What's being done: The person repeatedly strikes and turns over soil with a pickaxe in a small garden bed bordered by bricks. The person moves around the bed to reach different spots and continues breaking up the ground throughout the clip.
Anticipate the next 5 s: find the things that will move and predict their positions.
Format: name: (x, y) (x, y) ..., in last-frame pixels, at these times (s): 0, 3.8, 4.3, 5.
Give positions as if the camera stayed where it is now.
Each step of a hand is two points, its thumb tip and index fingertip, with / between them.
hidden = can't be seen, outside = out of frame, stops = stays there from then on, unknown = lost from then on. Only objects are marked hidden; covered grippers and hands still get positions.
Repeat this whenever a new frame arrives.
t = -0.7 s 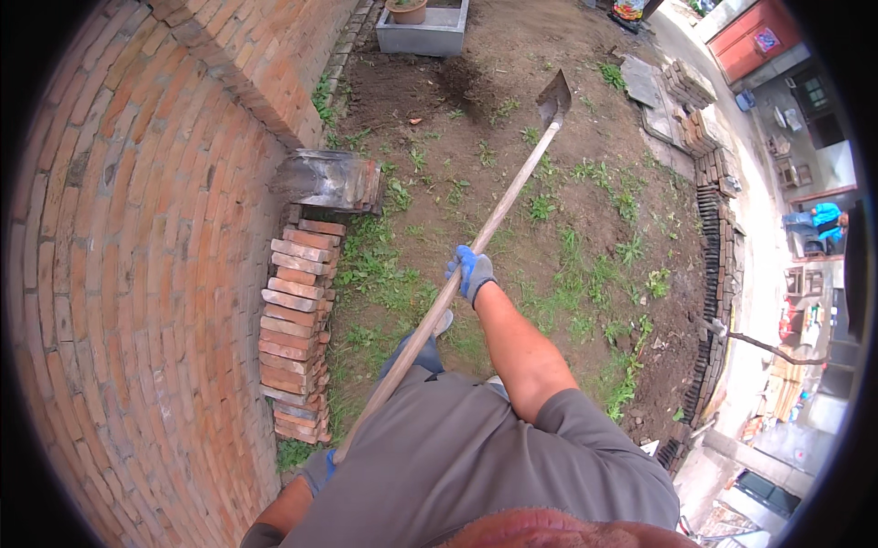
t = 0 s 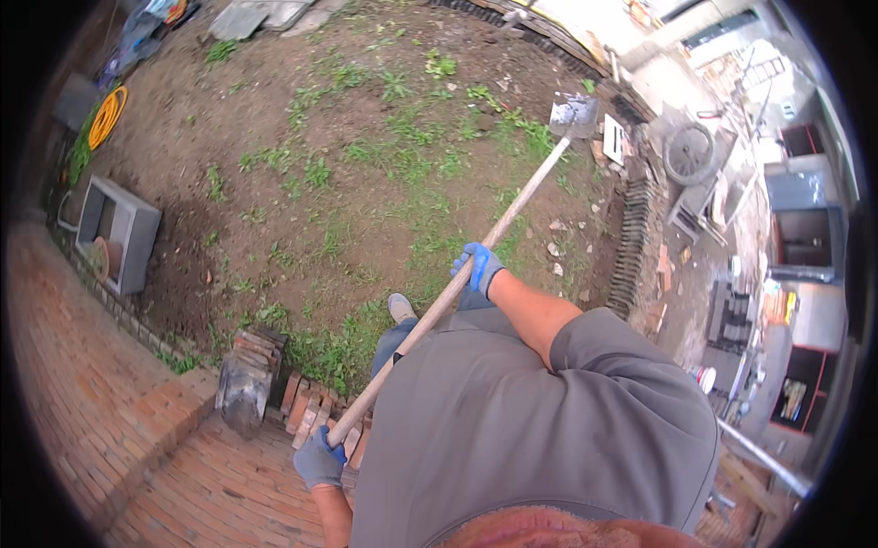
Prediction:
long wooden-handled shovel: (469, 269) (677, 383) (680, 335) (669, 374)
left hand: (335, 442)/(329, 435) (797, 385)/(791, 377) unknown
right hand: (466, 247)/(466, 252) (620, 366)/(615, 362) (653, 372)/(652, 368) (615, 366)/(612, 361)

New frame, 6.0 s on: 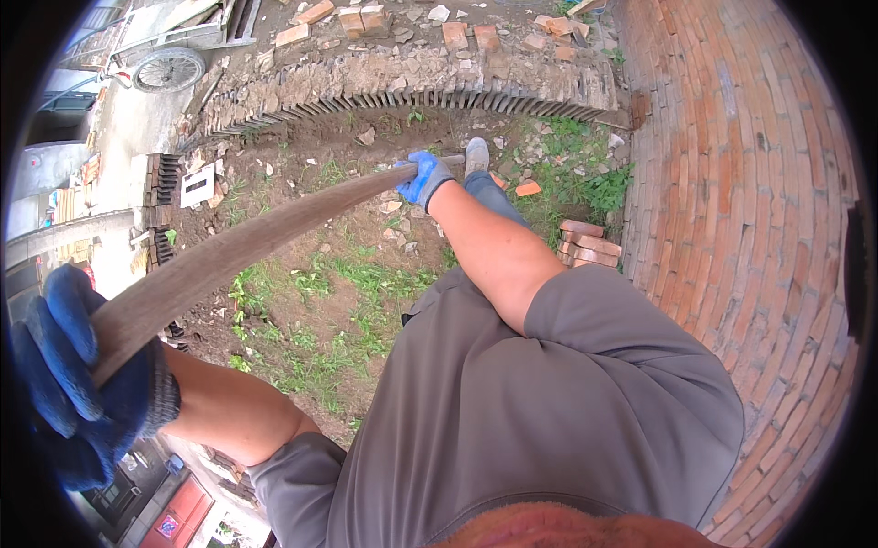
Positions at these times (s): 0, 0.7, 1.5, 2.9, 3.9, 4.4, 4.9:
long wooden-handled shovel: (322, 207) (378, 360) (413, 329) (438, 309) (457, 410) (466, 487) (452, 493)
right hand: (412, 154)/(405, 159) (404, 275)/(407, 276) (444, 280)/(452, 287) (437, 270)/(441, 273) (407, 350)/(412, 349) (391, 445)/(394, 447) (426, 470)/(425, 472)

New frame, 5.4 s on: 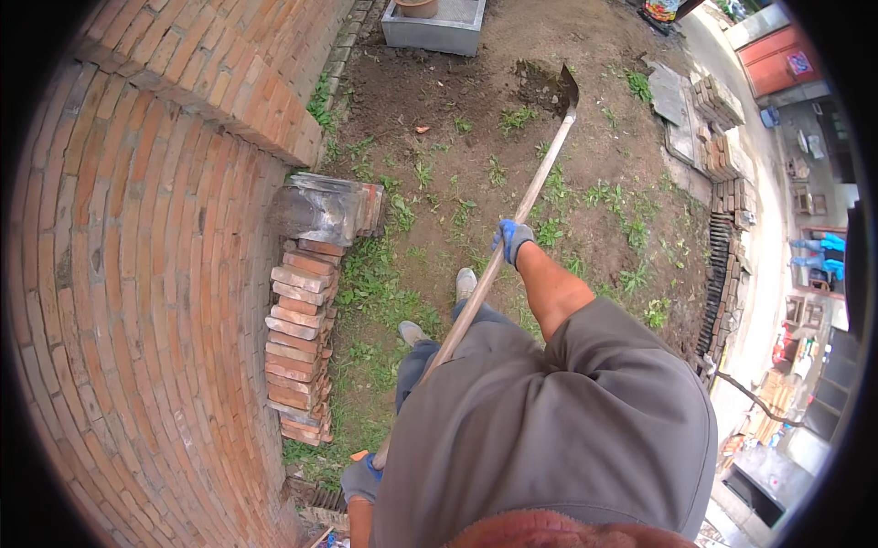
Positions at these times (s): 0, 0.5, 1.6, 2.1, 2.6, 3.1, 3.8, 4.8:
long wooden-handled shovel: (490, 274) (494, 289) (474, 195) (465, 232) (475, 168) (447, 182) (450, 242) (443, 265)
left hand: (376, 467)/(370, 466) (358, 464)/(347, 459) (434, 327)/(416, 326) (395, 430)/(385, 427) (386, 364)/(374, 357) (431, 300)/(425, 312) (391, 458)/(384, 457) (405, 487)/(393, 481)
right hand: (499, 223)/(499, 227) (501, 258)/(500, 262) (449, 221)/(456, 235) (443, 259)/(444, 265) (436, 209)/(441, 217) (432, 194)/(434, 199) (432, 269)/(433, 273) (433, 276)/(435, 279)

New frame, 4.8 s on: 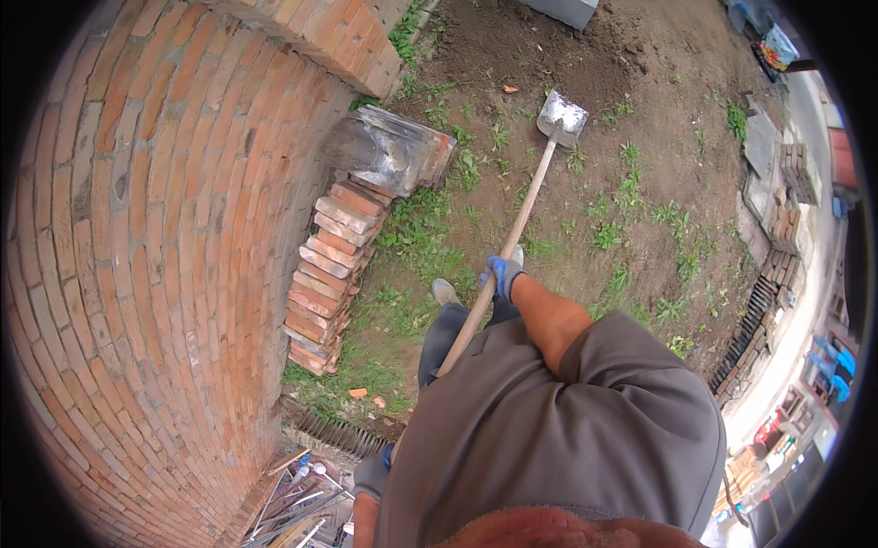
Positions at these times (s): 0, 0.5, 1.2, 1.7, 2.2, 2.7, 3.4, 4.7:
long wooden-handled shovel: (503, 256) (498, 274) (448, 373) (541, 401) (452, 424) (389, 431) (359, 495) (364, 506)
orange brick fragment: (358, 393) (358, 393) (358, 393) (358, 393) (358, 393) (358, 393) (358, 393) (337, 508)
left hand: (401, 466)/(390, 456) (347, 416)/(342, 406) (240, 375)/(231, 366) (388, 330)/(413, 331) (485, 265)/(518, 271) (475, 386)/(493, 385) outside outside
right hand: (487, 259)/(489, 261) (506, 240)/(505, 242) (552, 327)/(541, 325) (568, 376)/(564, 373) (460, 419)/(459, 414) (390, 421)/(388, 414) (369, 463)/(373, 455) (379, 469)/(381, 462)

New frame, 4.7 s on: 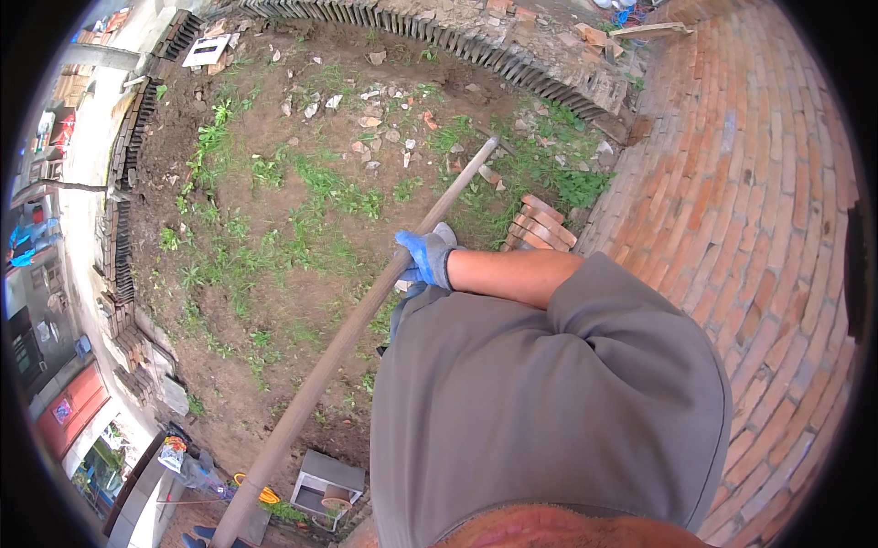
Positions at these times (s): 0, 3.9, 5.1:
long wooden-handled shovel: (380, 290) (368, 59) outside
right hand: (399, 236)/(398, 244) (457, 60)/(446, 63) (496, 59)/(487, 60)

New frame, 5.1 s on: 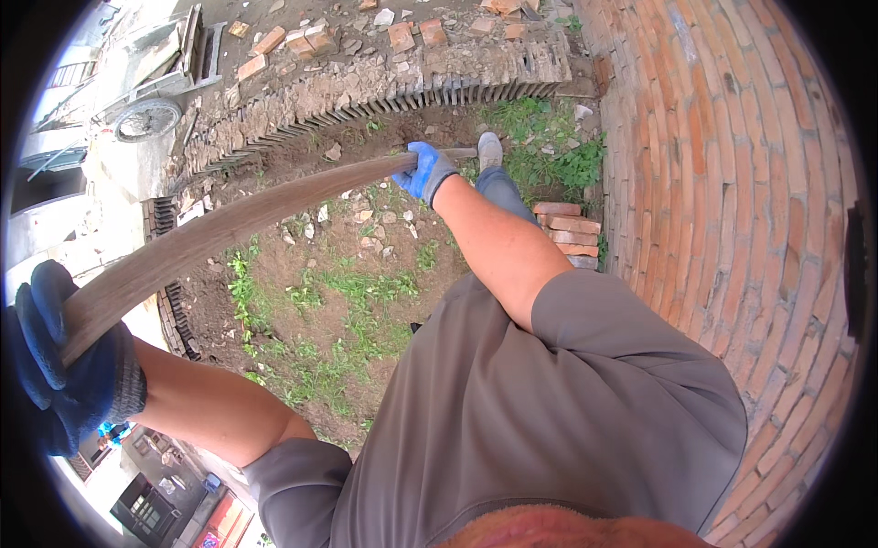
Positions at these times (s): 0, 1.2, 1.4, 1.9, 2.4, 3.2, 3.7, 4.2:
long wooden-handled shovel: (309, 192) (323, 195) (331, 295) (385, 368) (410, 333) (446, 295) (450, 312) (462, 351)
right hand: (412, 145)/(404, 150) (410, 149)/(405, 157) (410, 192)/(405, 198) (410, 284)/(414, 286) (434, 291)/(450, 288) (452, 254)/(462, 258) (446, 264)/(450, 266) (452, 322)/(455, 324)

